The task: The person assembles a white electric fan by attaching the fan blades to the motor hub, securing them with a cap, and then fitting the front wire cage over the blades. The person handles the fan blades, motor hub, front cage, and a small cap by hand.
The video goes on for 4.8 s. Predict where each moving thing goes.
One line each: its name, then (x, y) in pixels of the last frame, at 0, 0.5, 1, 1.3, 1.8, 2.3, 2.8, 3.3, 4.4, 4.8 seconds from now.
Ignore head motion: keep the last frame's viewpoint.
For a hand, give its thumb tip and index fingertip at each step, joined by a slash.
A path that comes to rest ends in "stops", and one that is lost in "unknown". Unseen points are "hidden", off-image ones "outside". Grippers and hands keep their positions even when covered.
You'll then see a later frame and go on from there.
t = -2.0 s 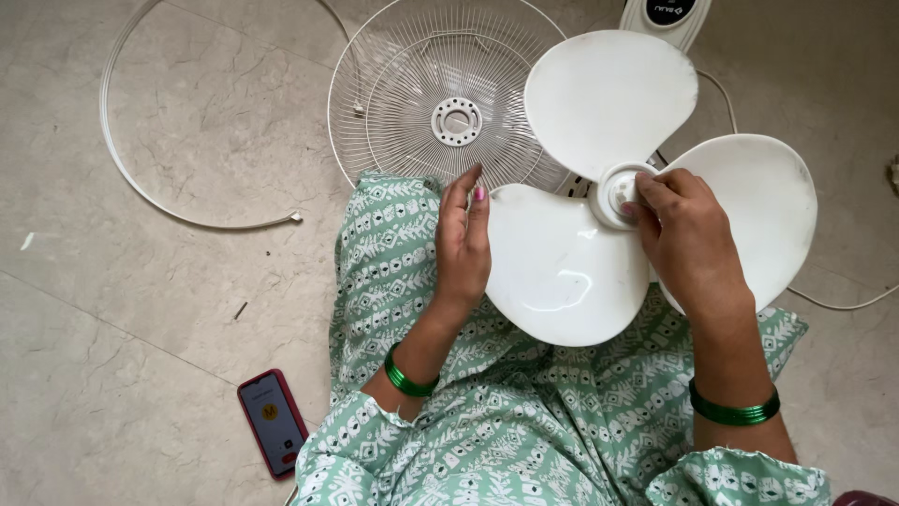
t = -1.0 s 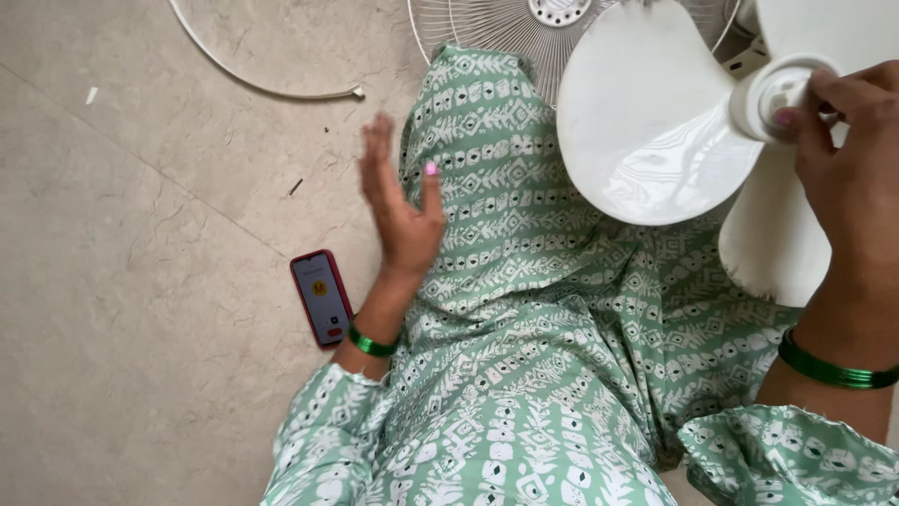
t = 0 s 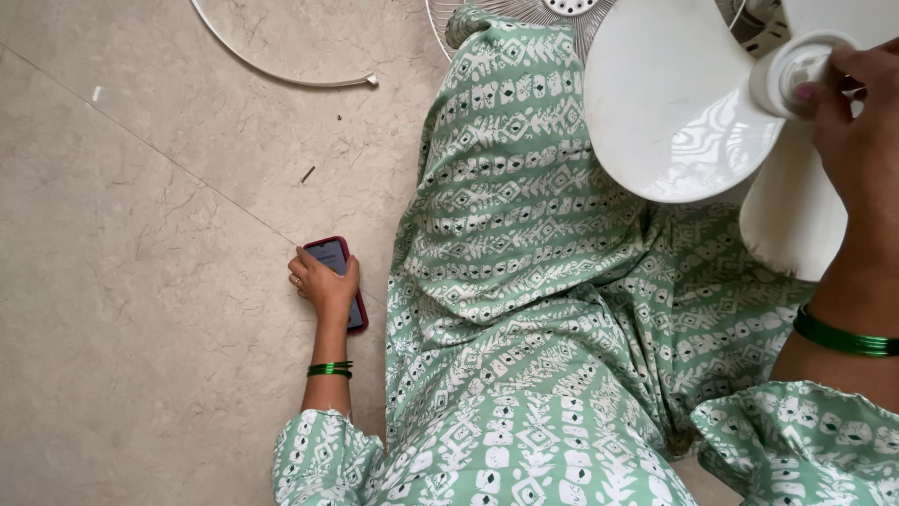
white three-blade fan propeller: (806, 79) (803, 78) (800, 75) (799, 88) (821, 90) (816, 91) (817, 87) (794, 86) (781, 88) (778, 85)
small white blade cap: (809, 76) (806, 75) (805, 72) (807, 82) (822, 88) (820, 87) (826, 85) (806, 84) stops
left hand: (355, 259)/(298, 249) (353, 256)/(300, 248) (355, 198)/(262, 173) (621, 203)/(614, 128) (589, 137)/(605, 108) (669, 123)/(694, 52) (754, 138)/(811, 57) (777, 105)/(817, 71) (778, 113)/(799, 78) (788, 104)/(803, 75)
right hand: (818, 95)/(838, 75) (820, 97)/(839, 78) (788, 89)/(821, 67) (792, 102)/(825, 68) (813, 106)/(837, 68) (810, 104)/(830, 72) outside (871, 180)/(894, 151) outside (870, 213)/(887, 201)

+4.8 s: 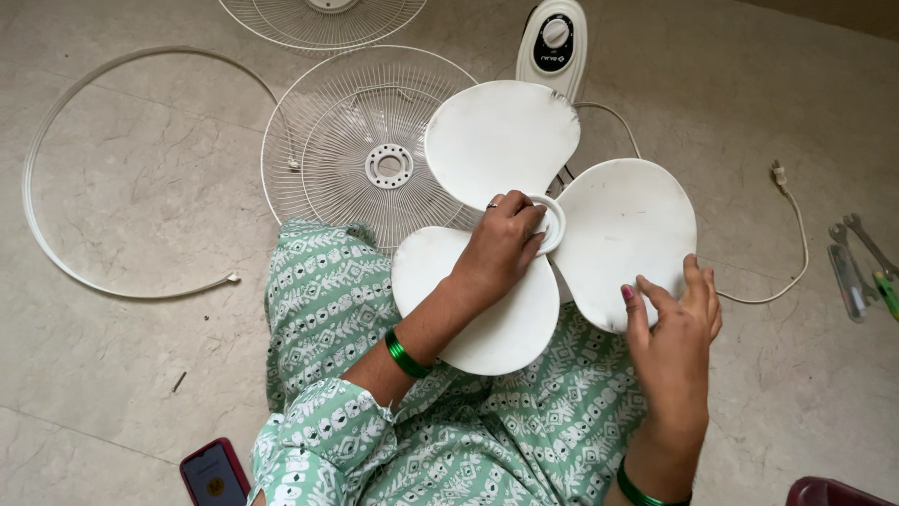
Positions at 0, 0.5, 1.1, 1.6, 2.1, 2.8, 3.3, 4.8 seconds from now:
small white blade cap: (539, 224) (549, 224) (551, 223) (545, 226) (551, 229) stops
left hand: (542, 236)/(542, 218) (426, 291)/(384, 246) (383, 224)/(363, 202) (411, 232)/(401, 208) (509, 249)/(514, 210) (550, 238)/(562, 204) (559, 242)/(560, 200) (544, 234)/(563, 199)
right hand: (627, 291)/(638, 279) (550, 244)/(550, 203) (552, 235)/(548, 209) (557, 238)/(543, 215) (636, 235)/(654, 197) (631, 280)/(641, 249) (639, 279)/(649, 248) (679, 278)/(712, 256)

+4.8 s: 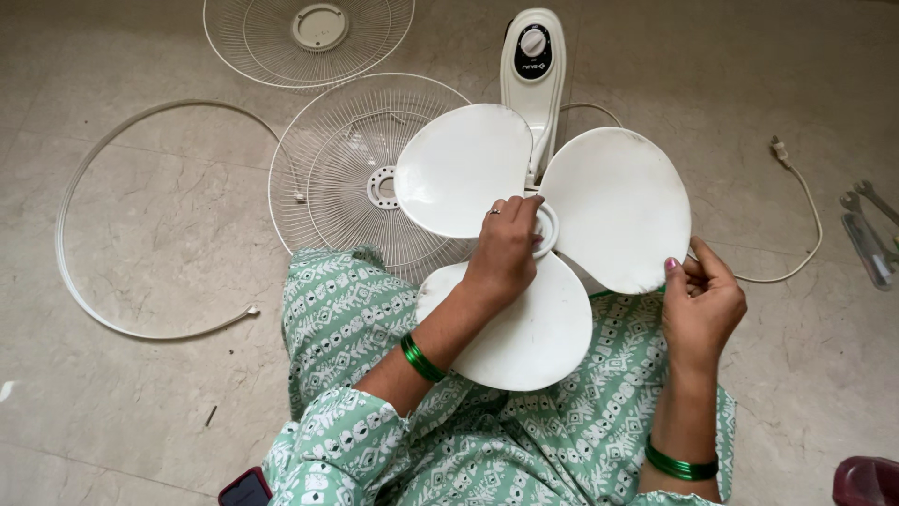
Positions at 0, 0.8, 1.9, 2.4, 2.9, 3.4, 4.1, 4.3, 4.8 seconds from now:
white three-blade fan propeller: (528, 226) (525, 221) (529, 226) (516, 244) stops
small white blade cap: (535, 226) (527, 221) (526, 224) (517, 244) stops
left hand: (529, 237)/(541, 201) (454, 213)/(425, 160) (403, 250)/(401, 231) (311, 248)/(286, 224) (297, 288)/(300, 281) (321, 261)/(316, 254) (306, 251)/(297, 244) (298, 241)/(291, 232) (292, 238)/(287, 228)
right hand: (671, 262)/(701, 236) (677, 279)/(706, 263) (534, 236)/(535, 209) (633, 226)/(653, 202) (701, 332)/(712, 322) (710, 337)/(727, 320) (716, 344)/(727, 324) (708, 334)/(713, 327) (710, 341)/(717, 323)

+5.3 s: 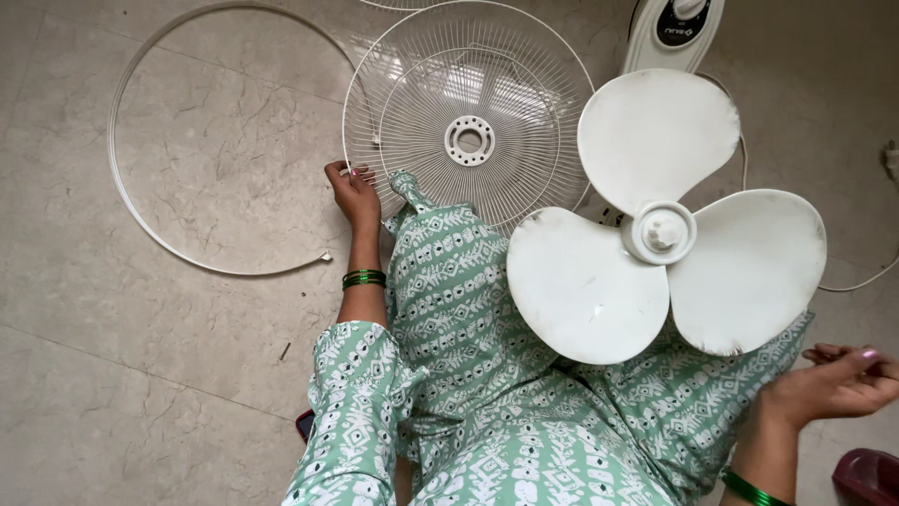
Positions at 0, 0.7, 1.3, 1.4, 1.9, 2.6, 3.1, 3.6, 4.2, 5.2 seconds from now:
white three-blade fan propeller: (662, 233) (662, 233) (684, 231) (683, 232) (676, 233) (686, 239) (700, 256) (693, 246) (676, 236) (674, 236)
small white blade cap: (663, 233) (663, 233) (689, 228) (685, 230) (675, 232) (689, 237) hidden hidden hidden hidden
white wire fan grille with open ring centre: (469, 141) (491, 142) stops
left hand: (355, 173)/(349, 165) (555, 198)/(525, 142) (637, 264)/(673, 195) (635, 265)/(671, 202) (638, 264)/(667, 201) (636, 250)/(666, 192) (644, 244)/(657, 226) (641, 247)/(656, 206) (637, 240)/(637, 204) (641, 201)/(629, 176)
right hand: (870, 358)/(860, 356) (717, 240)/(716, 262) (646, 226)/(675, 225) (647, 229)/(673, 228) (646, 238)/(668, 228) (674, 226)/(685, 204) (683, 277)/(730, 216) (677, 269)/(693, 211) (670, 257)/(698, 207) (655, 236)/(694, 207)

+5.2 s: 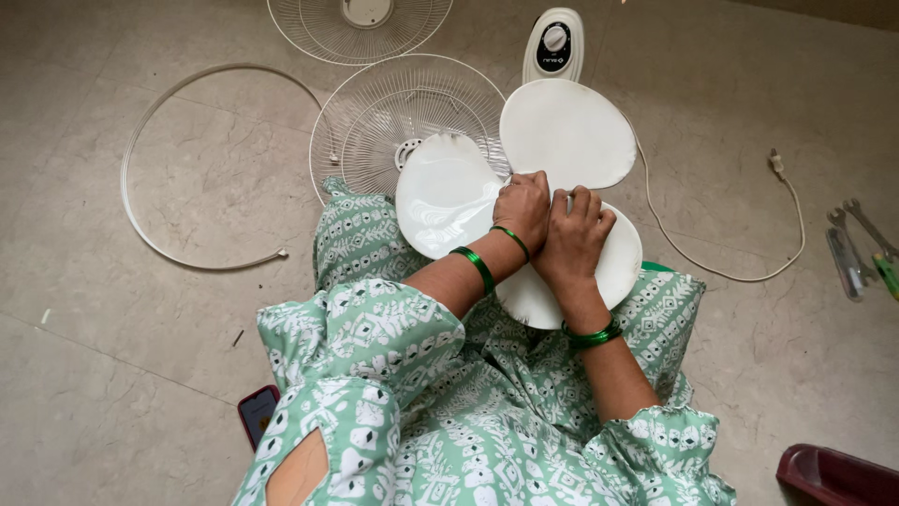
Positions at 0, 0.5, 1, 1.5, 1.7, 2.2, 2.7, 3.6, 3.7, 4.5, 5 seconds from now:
left hand: (537, 203)/(524, 181) (521, 218)/(536, 189) (522, 231)/(529, 192) (536, 209)/(530, 189) (495, 200)/(491, 178) (428, 186)/(434, 188) (449, 156)/(458, 157) (472, 132)/(471, 132) (459, 144)/(459, 147) (475, 308)/(490, 320) (491, 128)/(470, 113)
right hand: (536, 222)/(560, 193) (528, 237)/(558, 207) (534, 235)/(557, 206) (530, 232)/(559, 197) (540, 221)/(557, 198) (526, 192)/(553, 212) (530, 204)/(555, 221) (525, 212)/(552, 215) (527, 211)/(554, 218) (546, 200)/(555, 223) (536, 208)/(560, 225)

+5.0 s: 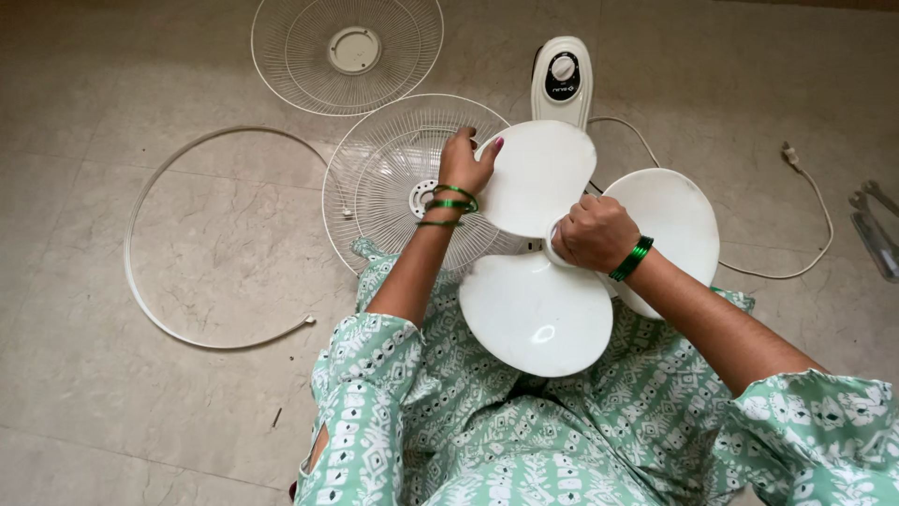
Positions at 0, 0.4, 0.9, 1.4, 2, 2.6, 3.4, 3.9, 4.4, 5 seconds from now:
left hand: (499, 144)/(475, 131) (455, 202)/(447, 201) (524, 386)/(504, 404) (464, 188)/(447, 166) (408, 222)/(389, 219) (417, 213)/(423, 199) (435, 220)/(436, 202) (444, 225)/(435, 202) stops
right hand: (562, 224)/(589, 238) (571, 221)/(589, 239) (571, 213)/(584, 237) (565, 222)/(588, 236) (593, 206)/(604, 209) (583, 232)/(589, 225) (620, 254)/(591, 230) (620, 265)/(584, 246) (616, 263)/(585, 234) (620, 263)/(595, 236)

